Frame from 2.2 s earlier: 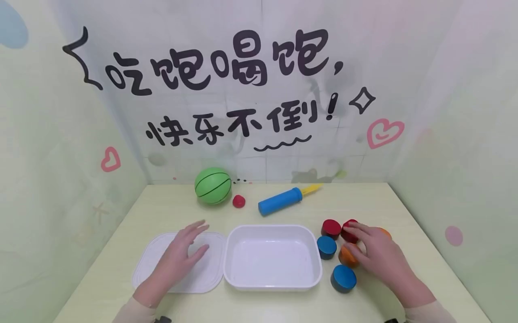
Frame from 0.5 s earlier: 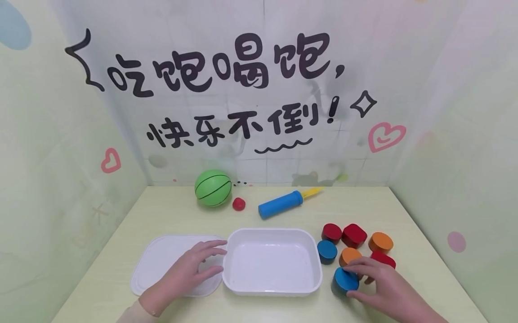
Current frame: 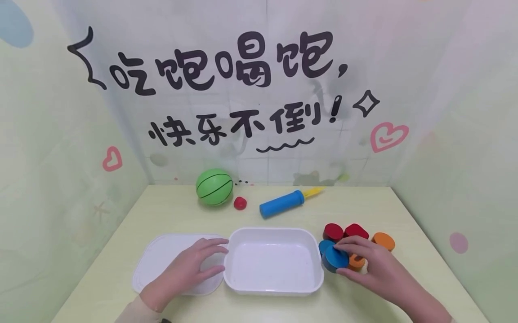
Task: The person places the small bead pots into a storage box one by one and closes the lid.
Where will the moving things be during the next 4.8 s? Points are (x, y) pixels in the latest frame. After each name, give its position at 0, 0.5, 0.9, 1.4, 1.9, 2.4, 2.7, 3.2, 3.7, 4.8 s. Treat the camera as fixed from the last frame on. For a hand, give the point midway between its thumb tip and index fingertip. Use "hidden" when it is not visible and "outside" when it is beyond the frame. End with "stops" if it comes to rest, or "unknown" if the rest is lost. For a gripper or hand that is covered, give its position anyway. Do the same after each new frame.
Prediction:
blue round bead pot: (335, 258) (295, 250) (268, 253) (249, 250) (245, 247) stops
right hand: (336, 263) (296, 254) (267, 256) (248, 253) (243, 248) (245, 249) (254, 248) (283, 243) (332, 250) (352, 256)

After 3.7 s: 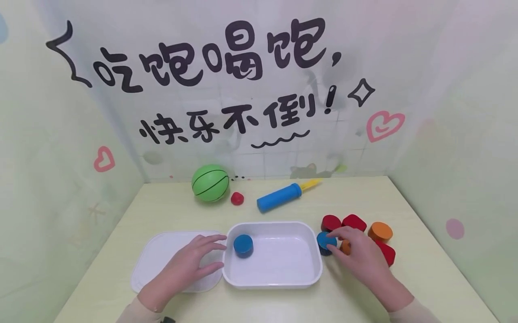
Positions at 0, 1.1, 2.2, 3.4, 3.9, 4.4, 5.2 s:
orange round bead pot: (346, 247) (350, 250) (344, 246) (257, 261) (242, 267) stops
right hand: (330, 245) (350, 250) (342, 249) (253, 263) (237, 271) stops

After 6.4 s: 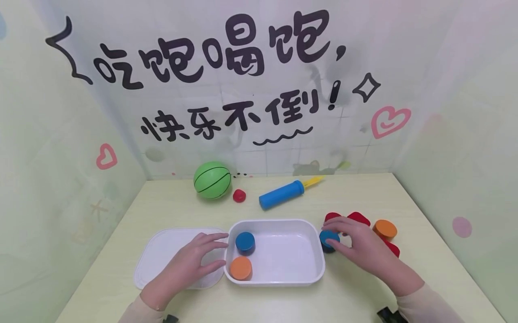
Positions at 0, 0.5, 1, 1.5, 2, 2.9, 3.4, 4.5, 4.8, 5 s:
blue round bead pot: (329, 240) (329, 241) (329, 241) (335, 247) (339, 237) (280, 237) (264, 239) stops
right hand: (326, 239) (332, 240) (330, 244) (336, 250) (339, 239) (281, 240) (265, 242) (270, 242) (280, 239) (291, 235)

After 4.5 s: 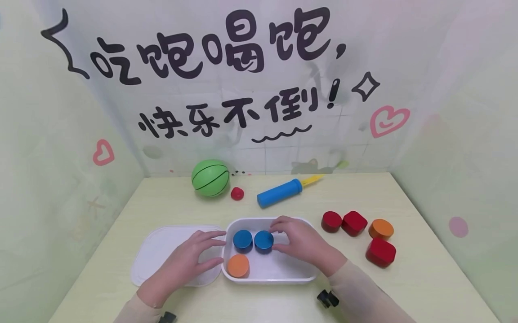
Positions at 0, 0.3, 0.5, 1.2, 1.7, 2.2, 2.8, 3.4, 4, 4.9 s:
red round bead pot: (331, 222) (331, 222) (331, 222) (331, 221) (331, 221) (331, 222) (331, 221) (302, 234) (274, 258) (263, 265)
right hand: (271, 242) (281, 238) (292, 235) (328, 226) (334, 223) (334, 223) (333, 222) (304, 238) (274, 263) (262, 270)

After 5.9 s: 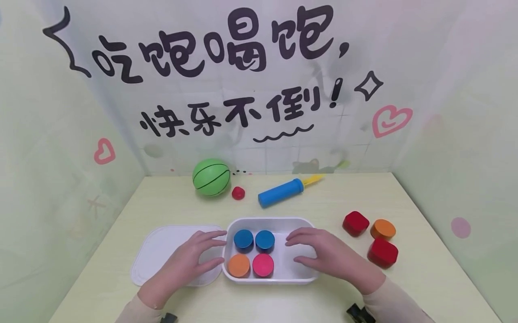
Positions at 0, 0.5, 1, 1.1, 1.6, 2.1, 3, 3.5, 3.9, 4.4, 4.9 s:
red square bead pot: (383, 253) (383, 253) (383, 253) (383, 253) (383, 253) (384, 252) (359, 242) (325, 234) (298, 237) (287, 238) (286, 239)
right hand: (291, 257) (325, 252) (364, 247) (371, 248) (393, 257) (390, 259) (365, 248) (332, 241) (303, 243) (290, 245) (289, 245)

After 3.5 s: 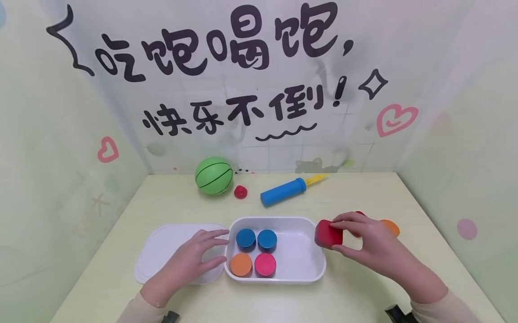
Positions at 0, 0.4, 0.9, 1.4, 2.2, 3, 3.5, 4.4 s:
red square bead pot: (329, 234) (300, 237) (290, 238) stops
red square bead pot: (359, 214) (359, 214) (359, 214) (359, 214) (359, 214) (362, 228) (362, 227) (353, 225)
right hand: (335, 241) (306, 243) (293, 245) (291, 244) (311, 232) (358, 224) (362, 227) (356, 226)

